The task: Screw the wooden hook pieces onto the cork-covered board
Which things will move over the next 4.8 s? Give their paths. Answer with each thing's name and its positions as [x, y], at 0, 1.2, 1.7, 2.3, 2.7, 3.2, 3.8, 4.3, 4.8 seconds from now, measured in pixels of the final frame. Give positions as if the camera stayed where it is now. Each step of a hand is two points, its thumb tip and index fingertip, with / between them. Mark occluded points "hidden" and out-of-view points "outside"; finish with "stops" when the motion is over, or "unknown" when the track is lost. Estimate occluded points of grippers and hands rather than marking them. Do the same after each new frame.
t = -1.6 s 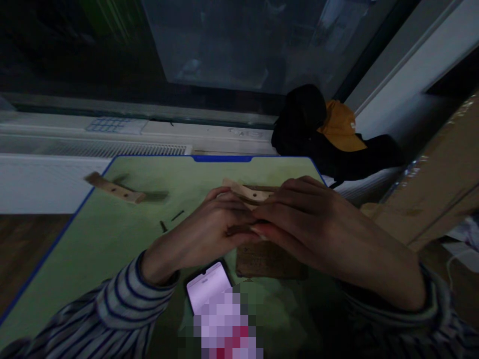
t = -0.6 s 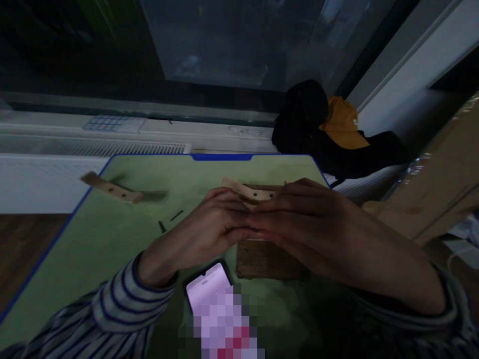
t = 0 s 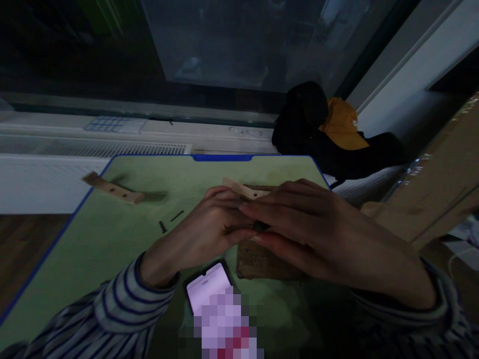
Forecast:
left hand: [258, 234]/[261, 231] [261, 233]/[262, 231] [257, 228]/[268, 229] [257, 231]/[264, 227] [259, 232]/[260, 229] [256, 230]/[257, 233] [254, 228]/[257, 234] [250, 226]/[258, 234] [256, 232]/[260, 234]
right hand: [262, 241]/[241, 211] [260, 230]/[253, 220] [262, 230]/[254, 223] [267, 236]/[249, 223] [263, 234]/[251, 218] [256, 239]/[257, 221] [253, 238]/[252, 213] [253, 236]/[252, 212] [253, 235]/[257, 215]

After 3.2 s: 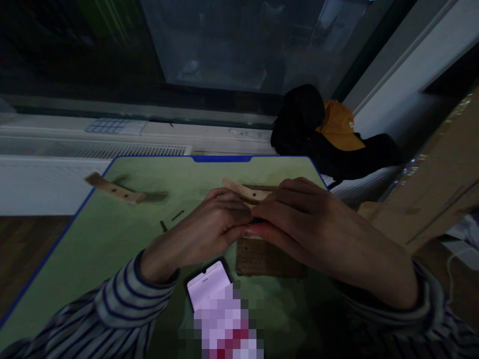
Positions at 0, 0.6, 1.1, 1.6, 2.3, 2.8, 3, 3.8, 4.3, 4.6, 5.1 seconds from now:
black-handled screwdriver: [256, 220] [259, 219] [259, 218] [263, 218] hidden [383, 248] [364, 268] [332, 260] [340, 299] stops
long dark screw: hidden hidden hidden hidden hidden hidden hidden [116, 273] [116, 273] [116, 273] [127, 263]
left hand: [254, 228]/[255, 231] [253, 226]/[256, 233] [249, 224]/[257, 232] [254, 230]/[259, 232] [258, 233]/[269, 217] [226, 222]/[230, 220] [220, 253]/[218, 257] [244, 272]/[244, 267] [188, 275]/[195, 276] [108, 276]/[113, 265] [121, 269]/[130, 268]
right hand: [254, 235]/[255, 219] [251, 235]/[251, 211] [251, 232]/[251, 210] [251, 231]/[255, 213] [265, 233]/[273, 219] [420, 259]/[411, 247] [378, 281]/[377, 275] [314, 279]/[308, 257] [302, 288]/[294, 268] [285, 304]/[268, 277] [244, 303]/[228, 285]

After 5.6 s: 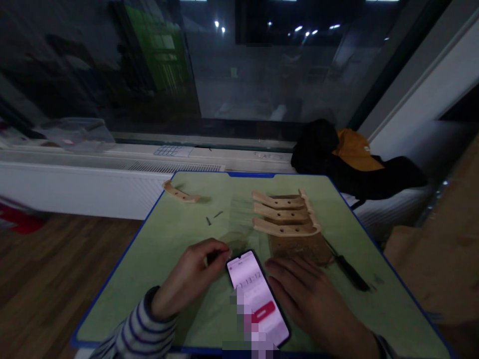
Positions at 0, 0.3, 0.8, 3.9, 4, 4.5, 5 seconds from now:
long dark screw: [233, 254] [279, 262] hidden [297, 221] [297, 225] hidden hidden
left hand: [228, 253]/[229, 258] [277, 257]/[275, 264] [261, 232]/[260, 224] [255, 240]/[249, 224] [256, 239]/[251, 224] [259, 235]/[256, 221] [259, 233]/[255, 221]
right hand: [275, 280]/[264, 268] [287, 277]/[281, 262] [334, 256]/[327, 250] [310, 218]/[302, 226] [306, 221]/[301, 228] [303, 227]/[298, 230] [299, 229]/[296, 232]

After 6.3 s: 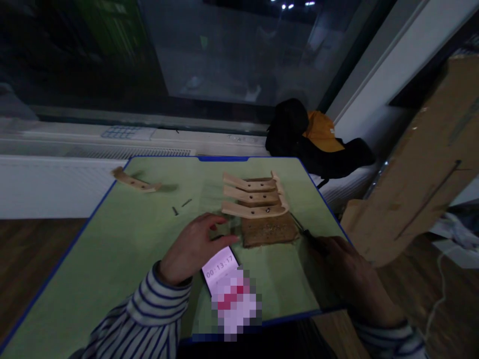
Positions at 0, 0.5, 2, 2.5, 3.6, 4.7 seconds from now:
black-handled screwdriver: [308, 235] [308, 238] [288, 184] [280, 185] stops
left hand: [237, 234]/[228, 222] [244, 242]/[241, 228] [260, 203]/[261, 211] [260, 201]/[267, 207] [279, 203]/[272, 208] [278, 203]/[274, 207]
right hand: [315, 249]/[315, 240] [313, 248]/[313, 242] [282, 193]/[280, 186] [275, 192]/[271, 184] [275, 196]/[273, 189] [280, 195]/[274, 186]

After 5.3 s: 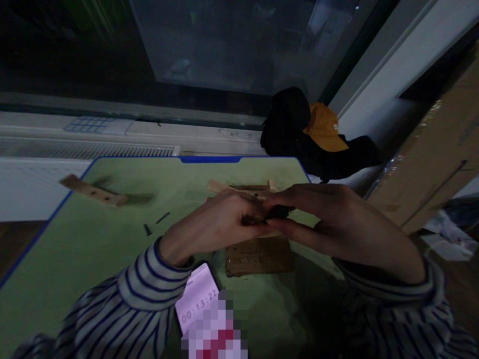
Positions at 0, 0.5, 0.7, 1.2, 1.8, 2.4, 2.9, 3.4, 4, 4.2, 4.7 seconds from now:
right hand: [277, 227]/[263, 208] [278, 224]/[258, 206] [277, 226]/[262, 211] [276, 222]/[260, 207] [273, 223]/[259, 208] [274, 222]/[257, 208] [276, 223]/[255, 209] [277, 224]/[254, 203] [275, 224]/[261, 204] [277, 226]/[260, 209] [277, 229]/[261, 203]

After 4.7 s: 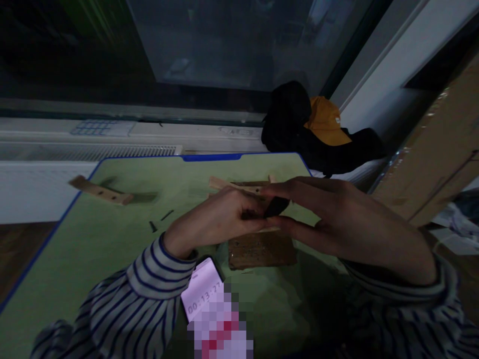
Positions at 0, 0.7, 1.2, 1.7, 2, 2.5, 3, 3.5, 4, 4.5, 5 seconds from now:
right hand: [278, 221]/[261, 197] [278, 220]/[257, 202] [275, 216]/[268, 201] [276, 220]/[264, 205] [276, 220]/[262, 201] [276, 218]/[263, 205] [278, 221]/[261, 207] [278, 221]/[259, 204] [278, 222]/[258, 200] [276, 217]/[263, 203] [276, 217]/[264, 204]

